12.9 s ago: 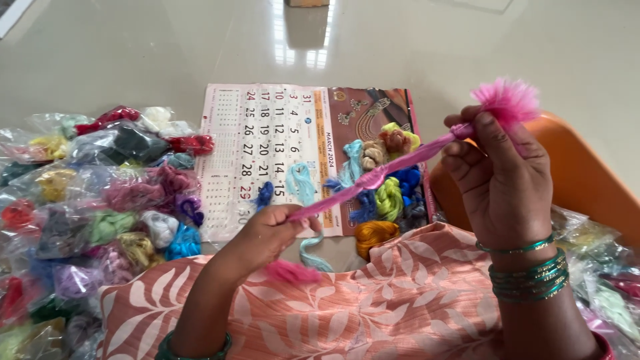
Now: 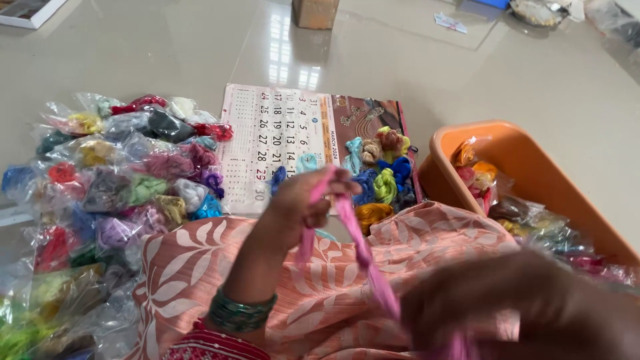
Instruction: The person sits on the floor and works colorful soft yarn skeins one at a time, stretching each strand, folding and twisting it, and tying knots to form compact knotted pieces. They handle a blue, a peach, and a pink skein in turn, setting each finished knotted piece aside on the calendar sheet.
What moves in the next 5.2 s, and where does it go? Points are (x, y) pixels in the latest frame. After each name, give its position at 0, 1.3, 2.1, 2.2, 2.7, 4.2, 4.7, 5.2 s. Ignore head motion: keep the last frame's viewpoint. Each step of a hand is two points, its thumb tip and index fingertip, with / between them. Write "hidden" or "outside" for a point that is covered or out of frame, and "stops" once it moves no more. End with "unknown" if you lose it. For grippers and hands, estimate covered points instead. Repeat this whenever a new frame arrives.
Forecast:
pink yarn skein: (355, 235) (356, 174) (355, 173) (358, 174) (375, 150) (391, 166) (386, 153) (416, 148)
left hand: (328, 170)/(346, 181) (351, 168)/(353, 177) (347, 168)/(350, 175) (348, 169)/(352, 177) (345, 169)/(351, 172) (343, 170)/(348, 171) (378, 198)/(381, 183) (362, 200)/(364, 194)
right hand: (458, 313)/(432, 305) (379, 166)/(366, 160) (371, 175)/(356, 156) (366, 178)/(354, 155) (424, 135)/(406, 125) (458, 117)/(434, 122) (434, 119)/(410, 127) (517, 102)/(501, 106)

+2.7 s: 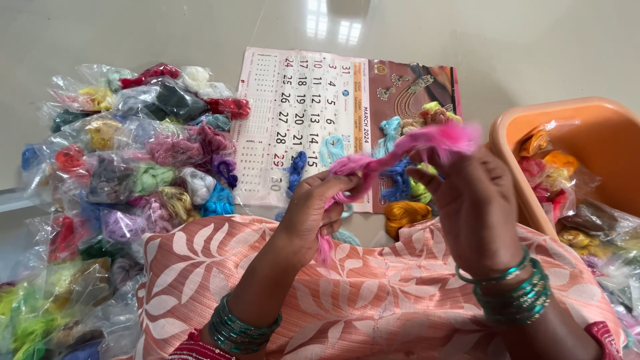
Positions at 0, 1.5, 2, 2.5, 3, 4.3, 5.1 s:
pink yarn skein: (385, 163) (405, 184) (397, 171) (444, 158) (449, 164) (375, 234) (339, 226)
left hand: (350, 180)/(358, 183) (349, 179)/(355, 181) (388, 219)/(395, 199) (372, 215)/(376, 205) (359, 209)/(358, 223) (371, 205)/(338, 238) (354, 198)/(371, 202)
right hand: (450, 152)/(426, 135) (503, 130)/(466, 136) (463, 137)/(426, 147) (608, 100)/(579, 108) (603, 102)/(581, 101) (375, 204)/(359, 211) (367, 217)/(358, 198)

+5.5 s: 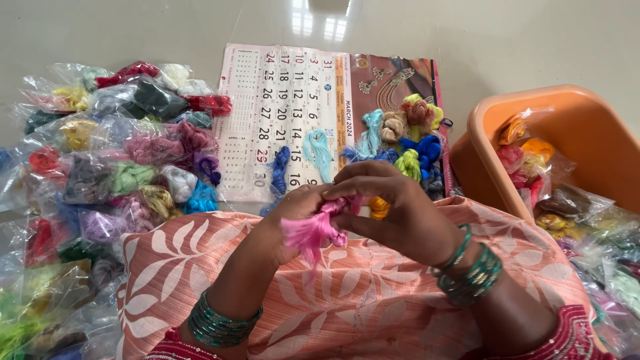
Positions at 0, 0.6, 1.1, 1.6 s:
pink yarn skein: (320, 225) (342, 179) (336, 212) (411, 170)
left hand: (336, 181)/(350, 200) (320, 179)/(328, 195) (324, 165)/(354, 197) (357, 208)/(347, 219)
right hand: (336, 224)/(326, 197) (391, 152)/(391, 134) (336, 216)/(330, 184) (418, 163)/(412, 152)

